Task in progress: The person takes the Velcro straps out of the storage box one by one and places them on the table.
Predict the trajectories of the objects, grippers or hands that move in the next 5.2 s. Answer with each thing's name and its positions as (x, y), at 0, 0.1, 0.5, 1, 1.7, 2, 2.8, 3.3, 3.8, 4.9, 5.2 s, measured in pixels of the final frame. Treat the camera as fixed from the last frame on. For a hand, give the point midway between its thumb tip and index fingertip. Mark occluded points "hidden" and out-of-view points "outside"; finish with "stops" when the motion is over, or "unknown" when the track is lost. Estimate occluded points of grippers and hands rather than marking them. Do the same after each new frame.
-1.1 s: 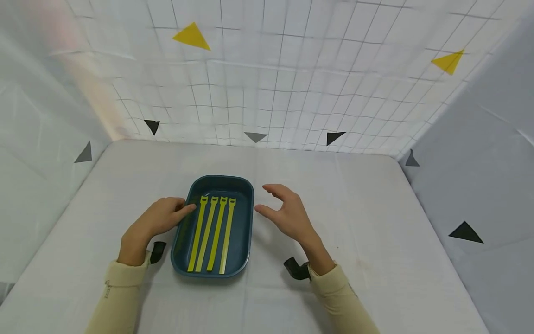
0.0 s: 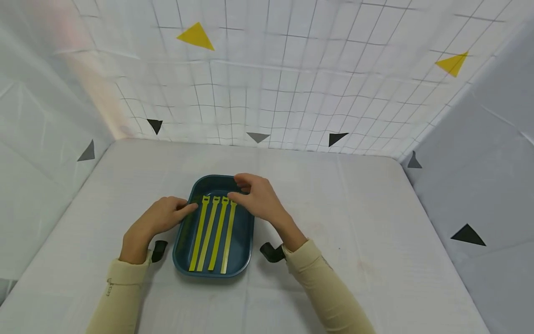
yellow Velcro strap: (229, 236) (229, 236) (229, 236) (229, 236) (229, 236) (229, 236) (227, 236) (229, 235) (229, 230) (227, 222) (226, 218)
right hand: (236, 186) (235, 186) (232, 189) (231, 191) (230, 199) (229, 199) (233, 212) (233, 211) (231, 209) (232, 198) (230, 200)

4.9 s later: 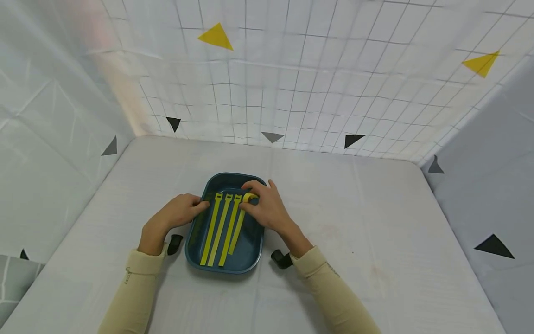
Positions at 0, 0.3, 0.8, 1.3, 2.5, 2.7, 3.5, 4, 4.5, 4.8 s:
yellow Velcro strap: (240, 220) (240, 216) (243, 216) (242, 213) (262, 209) (265, 210) (286, 214) (293, 219) (293, 223) (294, 225)
right hand: (246, 197) (244, 198) (250, 182) (249, 194) (268, 188) (272, 189) (294, 192) (302, 199) (302, 204) (303, 206)

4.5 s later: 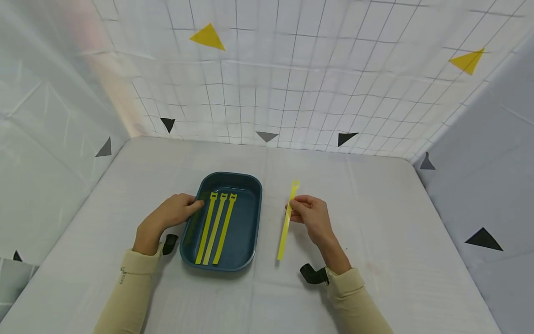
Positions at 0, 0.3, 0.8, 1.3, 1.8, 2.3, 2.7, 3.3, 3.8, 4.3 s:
yellow Velcro strap: (287, 220) (287, 222) (289, 226) (291, 230) (291, 234) (291, 232) (289, 232) (276, 215) stops
right hand: (296, 201) (297, 204) (296, 207) (297, 212) (297, 216) (298, 214) (296, 215) (299, 210) (293, 198) (284, 191)

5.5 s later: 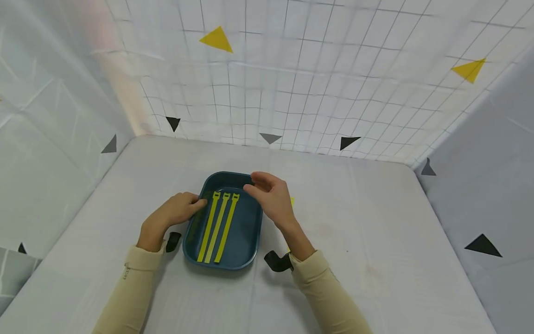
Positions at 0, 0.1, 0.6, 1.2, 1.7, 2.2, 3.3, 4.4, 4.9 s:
right hand: (254, 180) (253, 180) (245, 181) (241, 177) (234, 179) (232, 181) (226, 190) (217, 196) (216, 198)

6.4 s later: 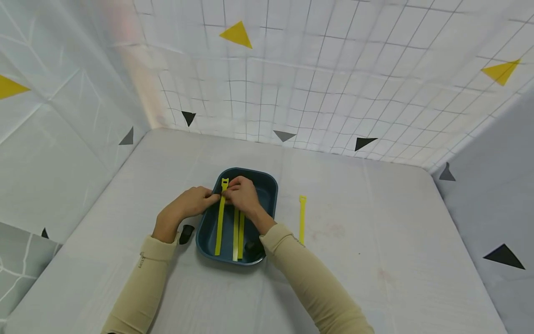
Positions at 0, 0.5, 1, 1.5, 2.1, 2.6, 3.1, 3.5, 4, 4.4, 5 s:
yellow Velcro strap: (221, 216) (222, 215) (225, 209) (230, 209) (239, 207) (251, 206) (263, 204) (270, 205) (278, 210) (284, 216) (299, 220)
right hand: (230, 189) (232, 187) (236, 180) (241, 180) (249, 177) (262, 176) (275, 175) (281, 175) (289, 181) (295, 186) (308, 190)

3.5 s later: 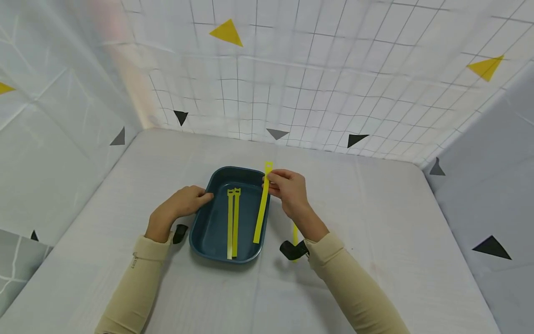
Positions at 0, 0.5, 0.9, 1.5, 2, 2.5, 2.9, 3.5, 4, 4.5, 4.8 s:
yellow Velcro strap: (263, 202) (271, 208) (276, 214) (291, 217) (301, 219) (310, 223) (310, 227) stops
right hand: (274, 173) (281, 178) (287, 183) (301, 188) (310, 190) (318, 196) (319, 201) stops

